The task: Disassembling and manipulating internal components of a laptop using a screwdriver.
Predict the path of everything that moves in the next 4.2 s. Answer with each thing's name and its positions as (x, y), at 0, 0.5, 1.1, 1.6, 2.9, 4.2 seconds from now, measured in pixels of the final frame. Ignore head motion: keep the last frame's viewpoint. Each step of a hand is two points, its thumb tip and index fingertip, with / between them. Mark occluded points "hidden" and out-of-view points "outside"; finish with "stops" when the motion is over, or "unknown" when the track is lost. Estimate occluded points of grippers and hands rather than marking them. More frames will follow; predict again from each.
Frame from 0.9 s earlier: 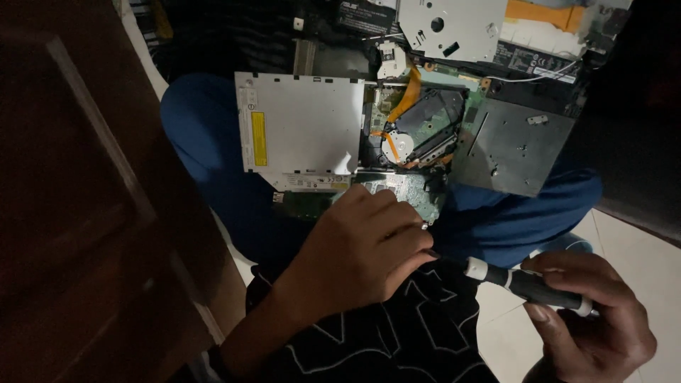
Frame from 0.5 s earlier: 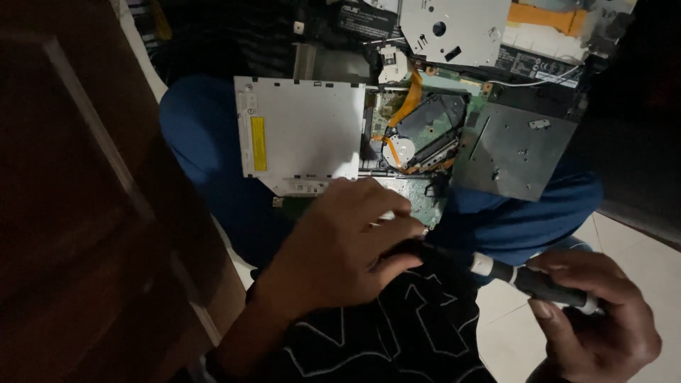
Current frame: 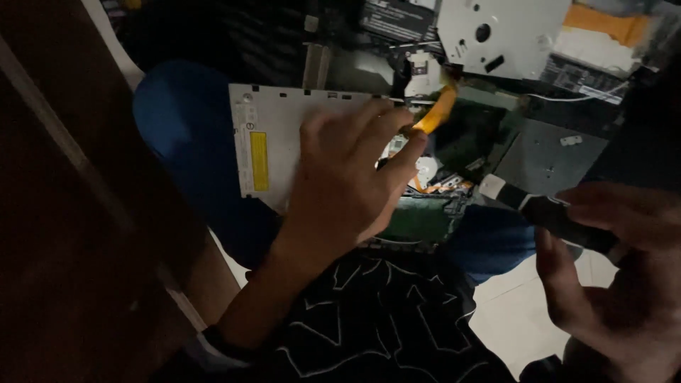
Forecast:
black and white screwdriver: (530, 205) (500, 180) (497, 177) (491, 173) (502, 173) (529, 159)
left hand: (399, 154)/(420, 140) (404, 148)/(408, 132) (401, 144)/(406, 130) (396, 142)/(406, 128) (396, 141)/(406, 127) (415, 150)/(405, 156)
right hand: (544, 232)/(581, 211) (514, 206)/(548, 182) (509, 205)/(543, 179) (502, 203)/(532, 169) (515, 191)/(552, 166) (552, 155)/(584, 142)

